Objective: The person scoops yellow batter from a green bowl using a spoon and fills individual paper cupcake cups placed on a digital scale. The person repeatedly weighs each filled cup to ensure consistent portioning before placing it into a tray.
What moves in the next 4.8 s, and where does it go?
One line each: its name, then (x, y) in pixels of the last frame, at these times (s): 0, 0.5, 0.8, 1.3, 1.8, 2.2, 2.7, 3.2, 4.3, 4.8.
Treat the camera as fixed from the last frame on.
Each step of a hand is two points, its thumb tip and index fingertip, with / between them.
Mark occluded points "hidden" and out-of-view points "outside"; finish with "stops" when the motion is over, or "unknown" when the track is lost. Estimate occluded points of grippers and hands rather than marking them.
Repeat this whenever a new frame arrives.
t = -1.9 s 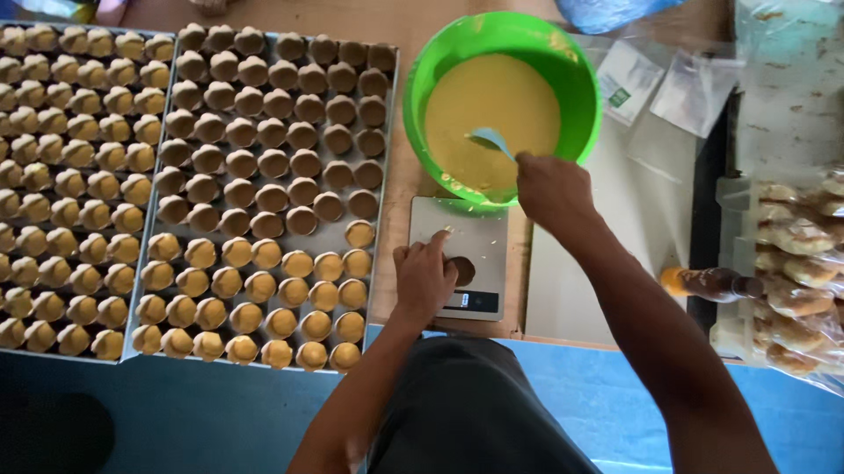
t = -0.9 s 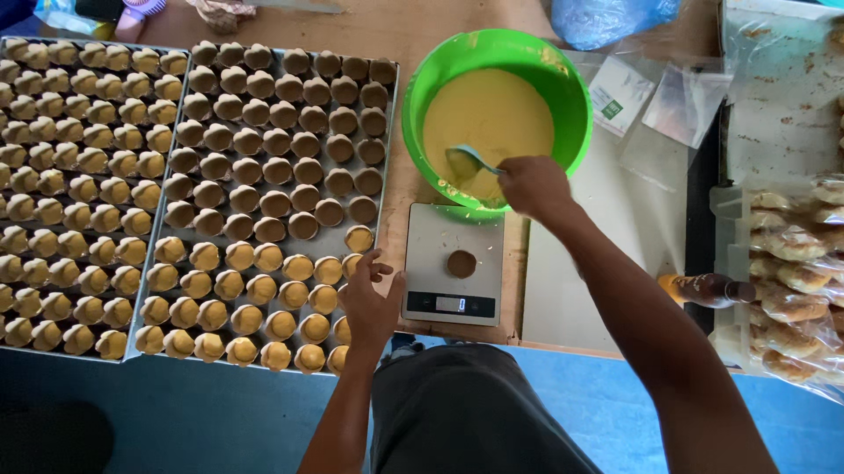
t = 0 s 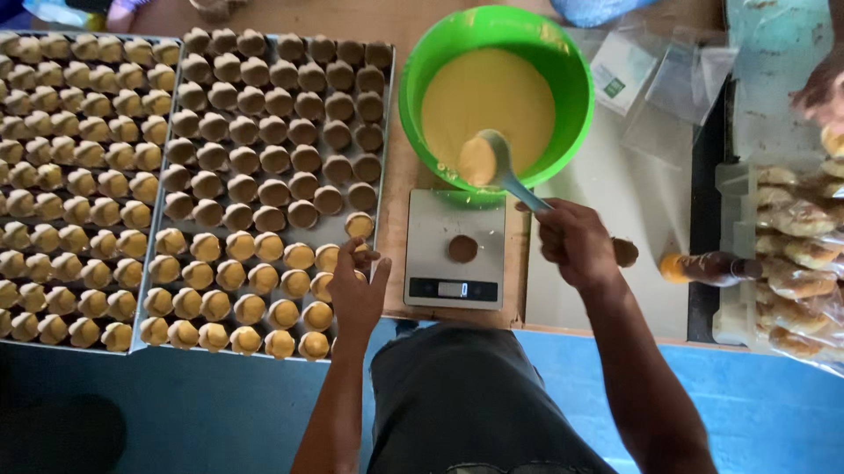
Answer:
light blue plastic spoon: (508, 178) (499, 246) (495, 251) (497, 253) (502, 254) (505, 250) (505, 247) (506, 246) (493, 259) (486, 260)
right hand: (535, 211)/(535, 214) (525, 272)/(523, 263) (520, 274)/(514, 267) (521, 277)/(514, 271) (518, 276)/(515, 272) (523, 276)/(516, 271) (526, 275)/(517, 270) (526, 275)/(517, 266) (514, 298)/(510, 287) (505, 291)/(502, 285)

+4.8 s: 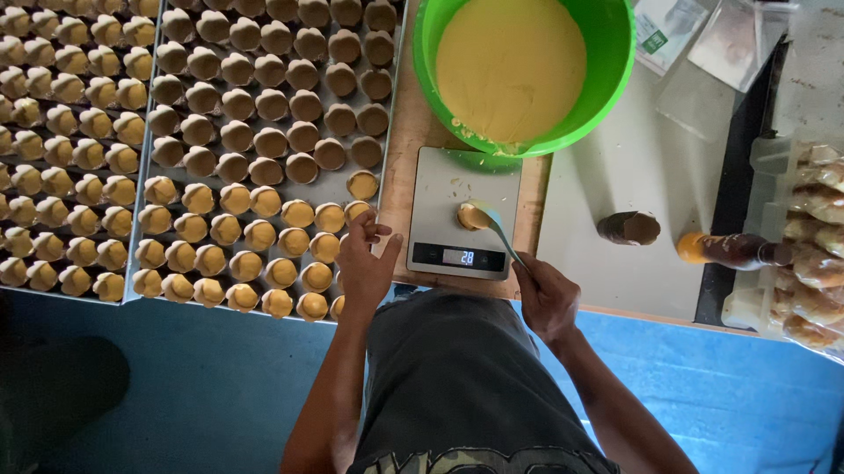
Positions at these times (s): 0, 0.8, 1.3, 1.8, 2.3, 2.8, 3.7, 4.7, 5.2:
light blue plastic spoon: (498, 230) (503, 226) (515, 223) (540, 187) (543, 122) (504, 141) (509, 225) (488, 236) (538, 143)
left hand: (397, 238)/(374, 214) (396, 238)/(374, 215) (398, 238)/(376, 215) (402, 239)/(379, 213) (400, 240)/(378, 215) (401, 235)/(380, 210) (434, 241)/(428, 210) (460, 248)/(442, 202) (430, 252)/(408, 209)
right hand: (516, 265)/(513, 258) (518, 254)/(516, 251) (531, 252)/(523, 248) (555, 226)/(545, 220) (553, 177)/(551, 163) (511, 189)/(511, 188) (524, 266)/(522, 262) (504, 271)/(498, 272) (535, 202)/(531, 198)

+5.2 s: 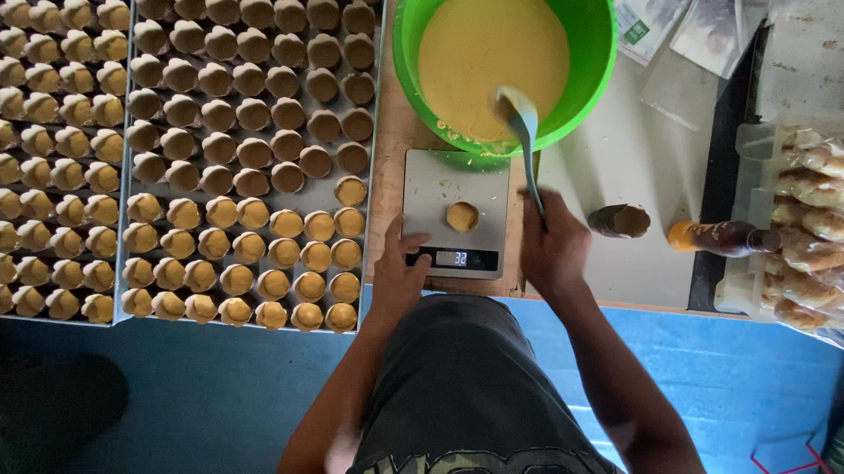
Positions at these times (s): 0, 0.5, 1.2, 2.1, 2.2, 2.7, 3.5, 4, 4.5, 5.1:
light blue plastic spoon: (526, 142) (497, 145) (504, 134) (504, 144) (502, 142) (512, 143) (515, 77) (485, 115) (499, 113) (493, 119)
brown paper cupcake cup: (462, 216) (462, 216) (441, 214) (318, 192) stops
brown paper cupcake cup: (287, 179) (287, 179) (287, 179) (287, 179) (287, 179) (287, 179) (275, 172) (448, 212) stops
left hand: (423, 256)/(399, 213) (424, 253)/(395, 205) (443, 226)/(422, 176) (320, 208)/(255, 161) (304, 205)/(247, 166) (281, 172)/(261, 132) (263, 165)/(249, 151) (436, 203)/(434, 160) (422, 193)/(397, 165) (385, 223)/(361, 200)
right hand: (526, 201)/(522, 197) (506, 196)/(506, 194) (512, 193)/(507, 186) (513, 198)/(503, 197) (512, 197)/(502, 195) (517, 192)/(510, 187) (533, 106)/(535, 100) (514, 136)/(507, 132) (523, 130)/(524, 136) (521, 139)/(514, 130)

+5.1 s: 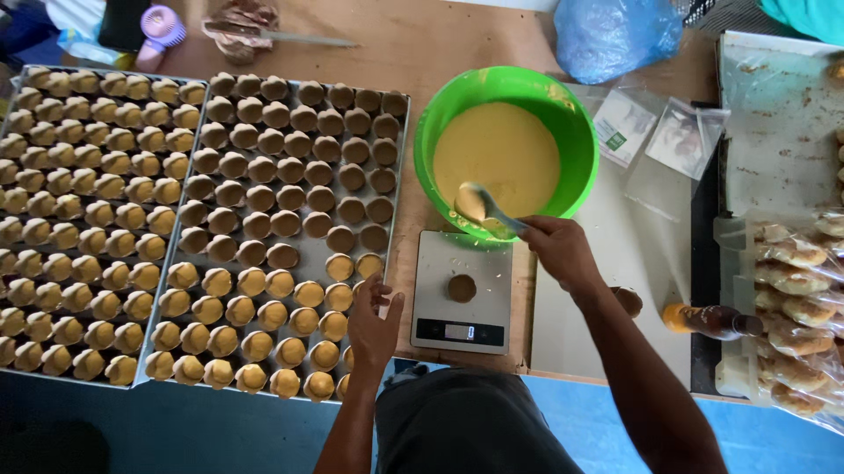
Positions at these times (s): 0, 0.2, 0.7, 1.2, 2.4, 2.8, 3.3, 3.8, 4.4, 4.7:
light blue plastic spoon: (496, 213) (490, 215) (504, 278) (493, 301) (490, 304) (489, 303) (494, 298) (505, 297) (517, 275) (530, 228)
left hand: (400, 298)/(379, 277) (394, 302)/(374, 281) (394, 311)/(376, 290) (406, 311)/(387, 287) (407, 318)/(388, 292) (405, 320)/(386, 293) (406, 318)/(388, 294) (406, 320)/(388, 295) stops
right hand: (520, 231)/(513, 222) (517, 237)/(516, 235) (536, 310)/(534, 295) (523, 328)/(515, 314) (521, 334)/(512, 321) (521, 332)/(511, 319) (523, 328)/(517, 316) (535, 332)/(524, 315) (545, 319)/(536, 299) (544, 276)/(546, 260)

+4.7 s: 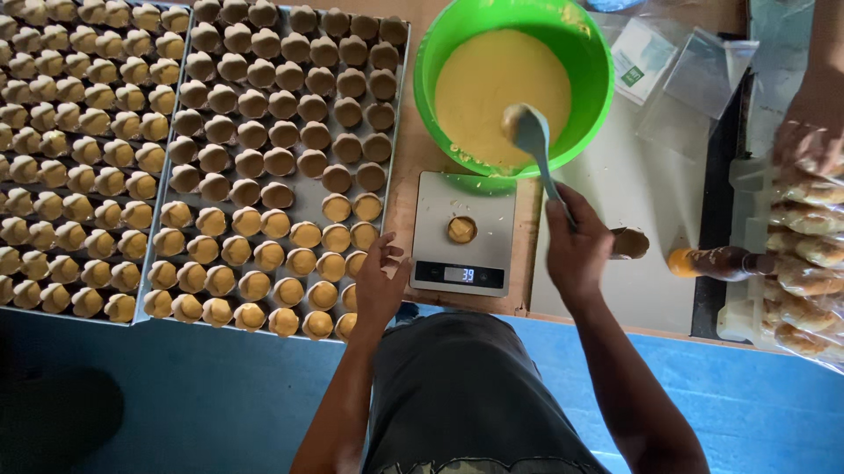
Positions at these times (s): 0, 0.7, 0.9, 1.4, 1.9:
light blue plastic spoon: (539, 151) (497, 169) (505, 183) (509, 220) (486, 237)
left hand: (408, 261)/(391, 236) (403, 258)/(386, 233) (403, 257)/(387, 230) (421, 252)/(412, 225) (453, 262)/(432, 224)
right hand: (552, 203)/(555, 186) (514, 215)/(515, 206) (524, 233)/(524, 219) (528, 260)/(527, 254) (505, 274)/(505, 264)

